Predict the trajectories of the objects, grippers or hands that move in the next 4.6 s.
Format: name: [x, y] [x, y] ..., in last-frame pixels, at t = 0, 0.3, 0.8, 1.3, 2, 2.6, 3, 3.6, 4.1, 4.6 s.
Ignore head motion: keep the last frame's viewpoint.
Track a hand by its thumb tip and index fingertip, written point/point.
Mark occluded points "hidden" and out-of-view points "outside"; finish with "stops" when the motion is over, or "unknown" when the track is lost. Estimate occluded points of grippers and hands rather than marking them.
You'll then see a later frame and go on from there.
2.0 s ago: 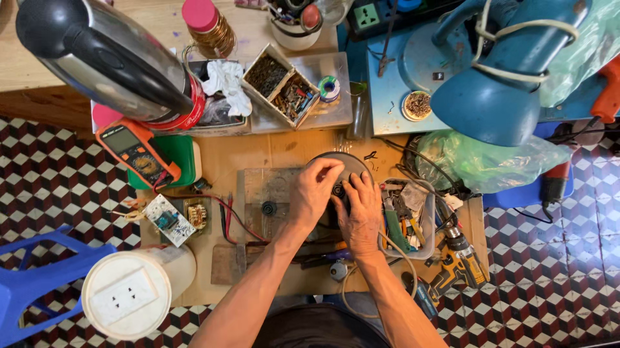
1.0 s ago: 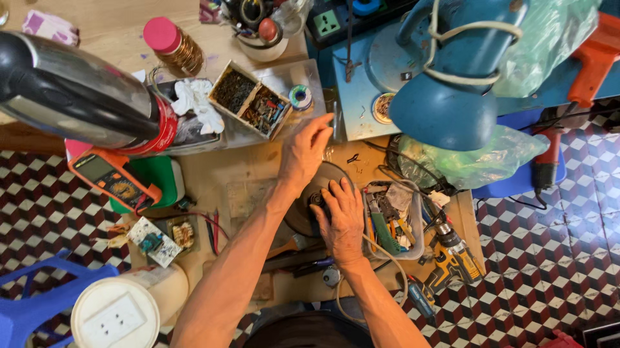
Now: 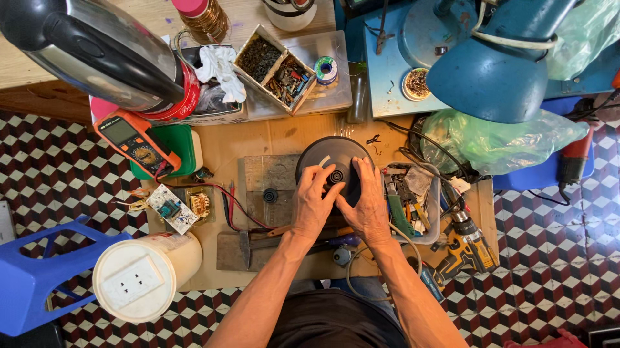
left hand: [342, 186]/[333, 167] [344, 187]/[334, 169] [344, 183]/[334, 167] [344, 179]/[334, 163] [347, 176]/[335, 163] [347, 177]/[336, 164] [347, 177]/[335, 164] [350, 182]/[338, 170] [351, 187]/[339, 178] [351, 186]/[338, 176]
right hand: [338, 196]/[358, 159] [338, 197]/[361, 159] [363, 161]/[375, 147] [360, 155]/[364, 158] [365, 156]/[366, 162] [366, 157]/[367, 166] [368, 165]/[370, 181] [369, 174]/[369, 190] [374, 196]/[366, 206] [367, 220]/[365, 213]

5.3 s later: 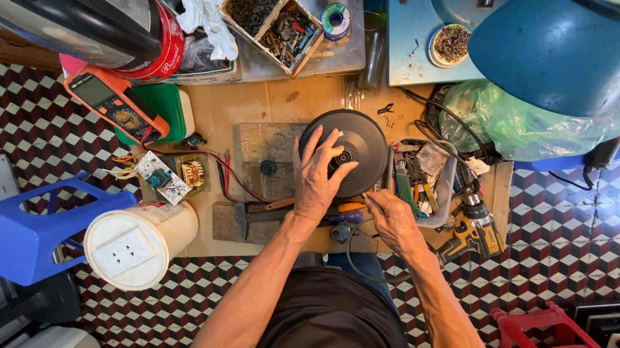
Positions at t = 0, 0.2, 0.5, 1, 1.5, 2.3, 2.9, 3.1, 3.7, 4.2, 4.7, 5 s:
left hand: [353, 165]/[340, 141] [354, 165]/[340, 139] [353, 163]/[340, 137] [353, 162]/[338, 135] [353, 162]/[339, 141] [351, 161]/[341, 144] [352, 164]/[341, 148] [352, 165]/[341, 149] [342, 173]/[316, 127] [328, 163]/[292, 133] [349, 167]/[338, 146] [348, 165]/[337, 147]
right hand: [367, 201]/[365, 195] [367, 201]/[366, 194] [369, 201]/[368, 196] [367, 198]/[368, 194] [379, 174]/[380, 171] [369, 159]/[376, 169] [367, 161]/[376, 173] [366, 162]/[373, 173] [366, 162]/[373, 174] stops

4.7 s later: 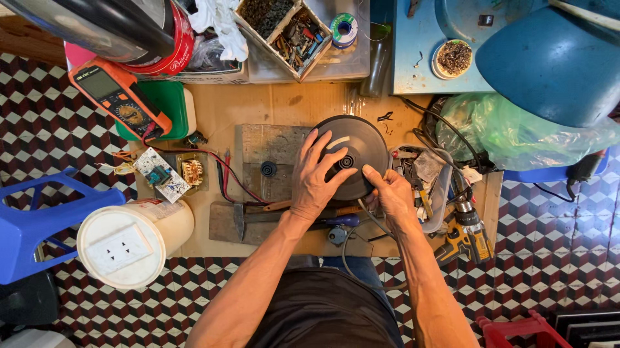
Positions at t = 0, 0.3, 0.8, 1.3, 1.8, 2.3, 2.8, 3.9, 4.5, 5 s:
round black kettle base with cord: [345, 159] [344, 159] [314, 149] [333, 144] [339, 150] [334, 140] [339, 108] [357, 110] [365, 124] [368, 136]
left hand: [353, 171]/[344, 151] [353, 169]/[343, 152] [297, 147]/[289, 133] [312, 154]/[326, 145] [318, 154]/[341, 144] [322, 145]/[342, 134] [331, 122]/[351, 114] [353, 105]/[374, 97] [358, 116]/[378, 111] [357, 129]/[375, 125]
right hand: [368, 169]/[374, 183] [367, 170]/[373, 183] [440, 191]/[420, 189] [428, 103]/[434, 94] [418, 71]/[421, 70] [426, 140]/[428, 139] [427, 129]/[427, 121] [406, 157]/[405, 144] [408, 171]/[408, 165] [402, 162]/[403, 148]

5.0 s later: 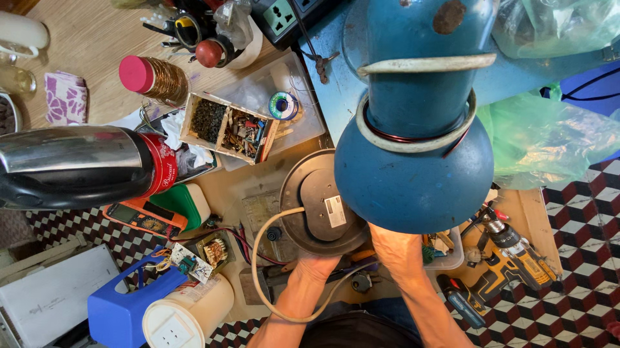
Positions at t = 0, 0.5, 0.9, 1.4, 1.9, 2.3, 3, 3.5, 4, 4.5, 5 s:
round black kettle base with cord: [327, 204] [337, 213] [336, 214] [339, 214] [335, 218] [324, 237] [309, 252] [295, 264] [301, 273] [317, 256] [293, 243]
yellow and black cordless drill: [518, 260] [518, 260] [518, 260] [518, 260] [518, 260] [518, 260] [518, 260] [518, 260] [519, 263] outside [480, 234]
left hand: [314, 202]/[333, 190] [319, 211]/[338, 199] [320, 216]/[337, 205] [321, 222]/[337, 211] [317, 229]/[329, 219] [307, 252]/[321, 239] [286, 268]/[303, 245] [272, 277]/[292, 253] [279, 287]/[298, 264] [296, 260]/[315, 241] [271, 245]/[292, 226]
right hand: [381, 215]/[378, 199] [342, 201]/[341, 197] [340, 210]/[342, 199] [339, 209]/[341, 203] [330, 226]/[328, 214] [324, 268]/[316, 249] [403, 313]/[414, 287] [504, 343]/[519, 333] [489, 299]/[505, 290] outside [446, 332]/[446, 298]

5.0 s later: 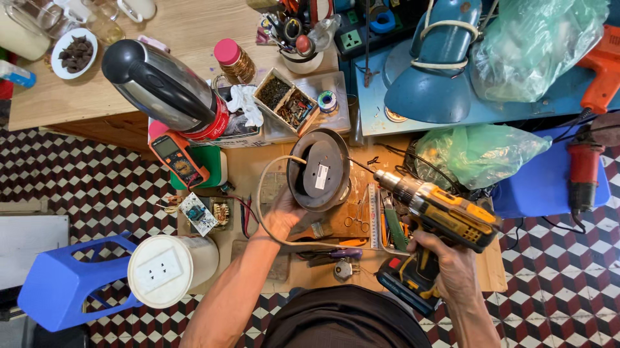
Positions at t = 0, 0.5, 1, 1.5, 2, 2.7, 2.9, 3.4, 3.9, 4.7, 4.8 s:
round black kettle base with cord: [319, 170] [319, 170] [320, 171] [321, 172] [323, 173] [314, 177] [312, 177] [313, 182] [314, 182] [320, 184] [321, 184]
yellow and black cordless drill: [446, 217] [430, 206] [428, 205] [429, 205] [426, 215] [437, 209] [435, 209] [436, 213] [441, 214] [444, 225] [443, 224]
left hand: [305, 164]/[320, 161] [305, 166]/[318, 163] [305, 168]/[316, 166] [302, 163]/[322, 164] [311, 167]/[327, 168] [302, 179]/[312, 173] [300, 178]/[310, 174] [302, 184]/[309, 178] [302, 182]/[310, 180] [307, 177]/[314, 176] [306, 178]/[313, 177]
right hand: [418, 236]/[420, 218] [402, 227]/[403, 210] [400, 225]/[401, 206] [402, 226]/[403, 206] [399, 234]/[403, 222] [403, 232]/[403, 218] [400, 233]/[400, 222] [404, 236]/[405, 223] [410, 238]/[410, 225] [418, 245]/[415, 225] [417, 245]/[415, 226]

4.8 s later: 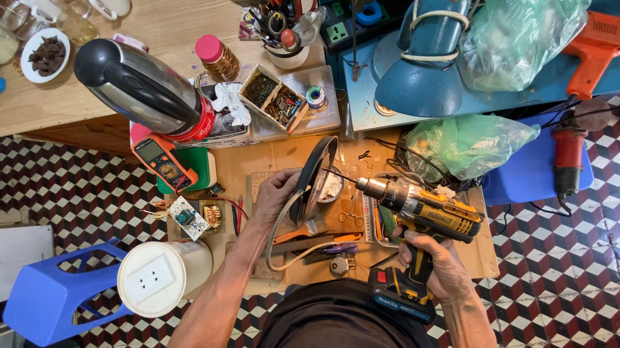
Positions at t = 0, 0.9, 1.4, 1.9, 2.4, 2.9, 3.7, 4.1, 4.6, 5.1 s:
round black kettle base with cord: [314, 180] [309, 183] [317, 183] [317, 189] [316, 189] [326, 184] [330, 180] [330, 182] [328, 184] [326, 187]
yellow and black cordless drill: [434, 214] [438, 222] [429, 234] [424, 233] [425, 219] [439, 216] [448, 216] [440, 215] [437, 220] [441, 224]
left hand: [298, 175]/[306, 173] [295, 183]/[308, 180] [302, 187]/[313, 178] [303, 193]/[318, 184] [302, 185]/[311, 184] [312, 176]/[322, 178] [321, 168]/[335, 175] [320, 173]/[328, 177] [315, 175]/[321, 181] [314, 179]/[320, 184]
right hand: [412, 236]/[408, 218] [405, 245]/[404, 233] [399, 261]/[400, 255] [394, 259]/[395, 255] [402, 248]/[401, 245] [418, 241]/[415, 225] [424, 232]/[421, 223] [420, 234]/[417, 219] [418, 238]/[414, 226] [416, 247]/[413, 237]

